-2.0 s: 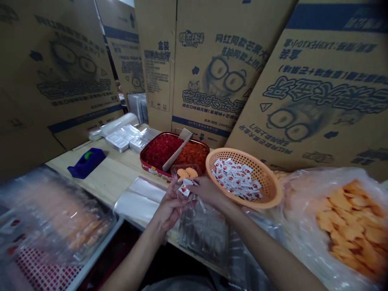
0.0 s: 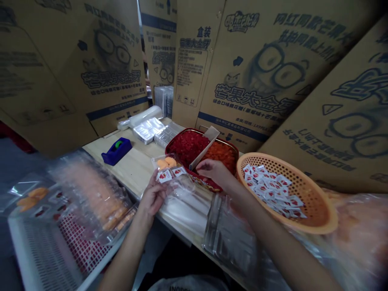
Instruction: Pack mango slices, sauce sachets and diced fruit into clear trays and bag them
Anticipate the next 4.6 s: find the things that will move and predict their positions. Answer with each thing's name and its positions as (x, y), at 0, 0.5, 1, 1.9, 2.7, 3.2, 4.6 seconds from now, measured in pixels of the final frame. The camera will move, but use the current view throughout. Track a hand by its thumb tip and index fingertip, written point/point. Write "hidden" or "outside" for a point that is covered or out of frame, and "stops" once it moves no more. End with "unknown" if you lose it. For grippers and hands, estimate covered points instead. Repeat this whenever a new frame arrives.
clear compartment tray: (173, 177) (172, 175) (170, 170) (166, 170) stops
white and red sauce sachet: (164, 176) (163, 174) (161, 169) (160, 169) (156, 168) stops
white and red sauce sachet: (179, 172) (176, 170) (175, 166) (171, 165) stops
orange diced fruit piece: (198, 170) (185, 183) (184, 177) hidden (179, 176) (178, 176) hidden
orange diced fruit piece: hidden hidden (220, 157) (163, 181) stops
left hand: (168, 186)/(160, 168) (165, 183)/(160, 166) (163, 178)/(156, 163) (162, 175)/(158, 163) (157, 174)/(152, 161) stops
right hand: (198, 171)/(197, 170) (214, 165)/(216, 156) (218, 159)/(217, 156) (165, 175)/(167, 170) (213, 159)/(211, 158) (204, 160)/(201, 161) (175, 174)/(175, 177)

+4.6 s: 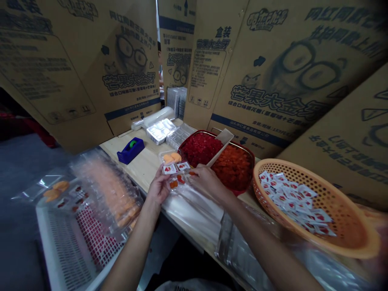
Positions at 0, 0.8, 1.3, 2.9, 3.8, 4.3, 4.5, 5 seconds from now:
clear compartment tray: (178, 171) (180, 173) (182, 178) (198, 226) (226, 225) (249, 230) (250, 228) (267, 217)
clear plastic tray lid: (249, 242) (249, 242) (249, 242) (200, 224) (226, 224) (248, 229) (249, 227) (266, 217)
clear plastic bag: (194, 210) (194, 210) (194, 210) (194, 210) (194, 210) (186, 205) (188, 205) (203, 198)
white and red sauce sachet: (169, 169) (170, 171) (171, 176) (186, 215) (217, 211) (239, 213) (241, 211) (262, 199)
white and red sauce sachet: (183, 167) (185, 168) (188, 174) hidden (240, 227) (264, 236) (266, 235) (283, 228)
orange diced fruit piece: hidden (193, 180) (194, 187) (210, 239) (238, 256) (258, 262) (258, 259) (268, 245)
orange diced fruit piece: (173, 184) (174, 187) (175, 195) hidden (208, 238) (226, 236) (227, 232) (240, 209)
left hand: (170, 176)/(166, 162) (171, 177)/(167, 163) (172, 184)/(168, 168) (179, 210)/(184, 198) (207, 196)/(209, 197) (206, 193)/(202, 191) (205, 193)/(203, 193) (209, 183)/(207, 185)
right hand: (188, 177)/(188, 180) (234, 172)/(229, 169) (205, 178)/(199, 178) (190, 181)/(189, 185) (239, 214)/(237, 209) (267, 220)/(262, 214) (270, 220)/(265, 216) (293, 219)/(290, 210)

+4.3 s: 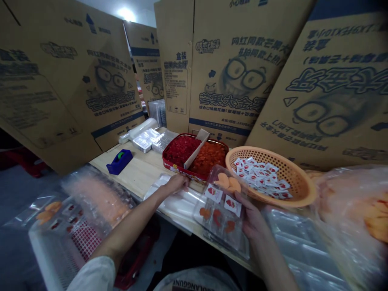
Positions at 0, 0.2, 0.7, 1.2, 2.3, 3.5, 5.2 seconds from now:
clear compartment tray: (221, 204) (222, 202) (233, 190) (237, 165) (216, 167) (203, 171) (185, 235)
clear plastic tray lid: (221, 204) (222, 202) (233, 191) (241, 166) (221, 168) (208, 174) (183, 241)
clear plastic bag: (176, 200) (177, 199) (185, 188) (188, 198) (179, 220) (181, 240) (184, 241)
white and red sauce sachet: (213, 192) (215, 191) (228, 177) (238, 152) (215, 159) (197, 168) (173, 232)
white and red sauce sachet: (232, 205) (234, 204) (244, 195) (249, 172) (227, 175) (217, 177) (195, 238)
orange diced fruit piece: (230, 226) (229, 224) (236, 211) hidden hidden hidden hidden
orange diced fruit piece: (205, 213) (205, 210) (213, 190) hidden hidden hidden hidden
left hand: (191, 185)/(188, 185) (189, 185)/(188, 186) (187, 174)/(187, 176) (191, 201)/(183, 194) (181, 204)/(176, 200) (183, 209)/(191, 204) (179, 186)/(180, 183)
right hand: (233, 192)/(230, 189) (235, 192)/(232, 190) (249, 187)/(248, 180) (259, 166)/(254, 159) (236, 168)/(235, 162) (221, 166)/(220, 161) (190, 189)/(193, 195)

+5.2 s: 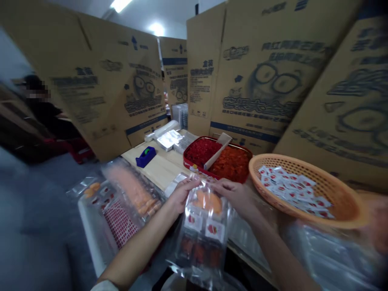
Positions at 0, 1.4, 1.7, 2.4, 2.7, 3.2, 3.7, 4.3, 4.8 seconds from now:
clear compartment tray: (203, 229) (99, 197) hidden hidden hidden hidden hidden hidden hidden
clear plastic bag: (202, 233) (95, 194) hidden hidden hidden hidden hidden hidden hidden
clear compartment tray: (330, 263) (330, 263) (330, 263) (330, 263) outside outside outside (317, 253) (308, 244)

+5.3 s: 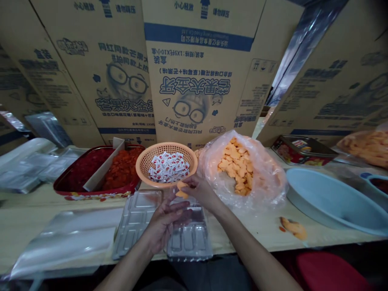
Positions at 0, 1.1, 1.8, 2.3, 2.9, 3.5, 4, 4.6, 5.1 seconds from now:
clear compartment tray: (177, 209) (156, 211) (142, 212) (124, 217) (108, 220) (108, 215) (110, 213) (103, 215) (91, 219)
orange mango slice: (182, 189) (162, 187) (135, 195) (113, 197) (94, 200) (92, 197) (85, 199) (70, 204) (53, 210)
orange mango slice: hidden hidden (151, 194) (125, 194) (108, 195) (104, 192) (95, 194) (83, 195) (69, 200)
white and red sauce sachet: hidden hidden hidden hidden hidden (139, 163) (89, 210) (75, 221) (57, 230)
white and red sauce sachet: hidden hidden hidden hidden hidden (145, 160) (97, 195) (102, 196) (82, 211)
left hand: (182, 210)/(177, 193) (156, 209)/(159, 194) (126, 223)/(131, 200) (103, 225)/(109, 204) (86, 226)/(92, 209) (90, 222)/(92, 205) (93, 226)/(90, 204) (77, 234)/(75, 210) (56, 242)/(57, 216)
right hand: (182, 187)/(184, 183) (225, 155)/(224, 154) (150, 182)/(149, 180) (154, 172)/(153, 169) (154, 172)/(157, 171) (139, 165)/(147, 164) (92, 200)/(101, 201) (104, 196)/(108, 204) (106, 190)/(108, 196)

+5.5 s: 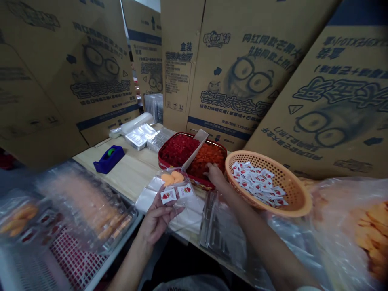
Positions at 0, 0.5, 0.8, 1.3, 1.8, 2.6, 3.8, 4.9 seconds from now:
clear compartment tray: (178, 196) (168, 190) (167, 189) (167, 188) (166, 188) (165, 189) (162, 183) (160, 184)
orange mango slice: (167, 179) (155, 175) (155, 175) (153, 174) (153, 174) (152, 175) (148, 172) (148, 172)
orange mango slice: (177, 176) (165, 172) (164, 172) (163, 171) (162, 172) (161, 172) (157, 169) (158, 170)
white and red sauce sachet: (168, 196) (158, 190) (157, 188) (156, 188) (157, 187) (156, 187) (152, 183) (153, 185)
white and red sauce sachet: (185, 191) (174, 184) (173, 183) (172, 181) (172, 181) (171, 182) (167, 177) (166, 178)
orange diced fruit piece: hidden hidden (191, 182) (183, 198) (182, 200) (182, 199) (178, 193) hidden
left hand: (171, 209)/(164, 184) (162, 201)/(155, 180) (161, 199)/(154, 180) (161, 198)/(153, 180) (161, 198)/(153, 180) (159, 198)/(152, 180) (154, 190)/(150, 176) (155, 191)/(149, 176)
right hand: (206, 173)/(205, 170) (210, 172)/(205, 172) (192, 181)/(189, 180) (181, 191)/(178, 190) (180, 194)/(175, 194) (183, 180)/(178, 182) (182, 180)/(183, 180) (158, 196)/(158, 195)

